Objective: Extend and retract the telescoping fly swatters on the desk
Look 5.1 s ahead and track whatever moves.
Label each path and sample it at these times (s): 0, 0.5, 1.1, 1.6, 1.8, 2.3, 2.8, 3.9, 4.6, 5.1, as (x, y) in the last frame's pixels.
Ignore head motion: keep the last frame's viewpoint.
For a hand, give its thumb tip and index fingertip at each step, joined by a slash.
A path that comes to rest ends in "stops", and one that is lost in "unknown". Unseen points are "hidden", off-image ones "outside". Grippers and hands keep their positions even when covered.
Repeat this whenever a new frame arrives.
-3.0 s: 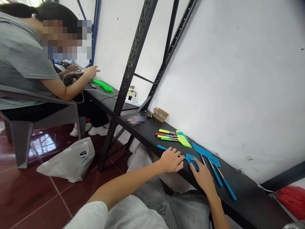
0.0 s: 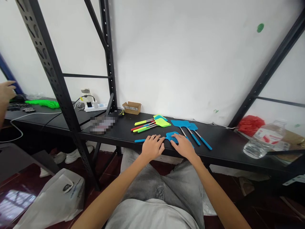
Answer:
left hand: (164, 144)/(165, 138) (164, 144)/(165, 138) (165, 144)/(166, 138) (168, 153)/(167, 139) stops

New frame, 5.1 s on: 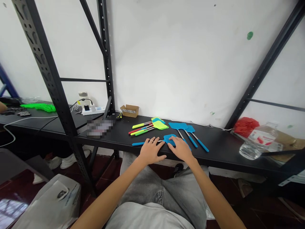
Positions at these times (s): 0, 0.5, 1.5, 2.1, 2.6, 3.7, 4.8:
left hand: (166, 156)/(164, 142) (163, 148)/(165, 142) stops

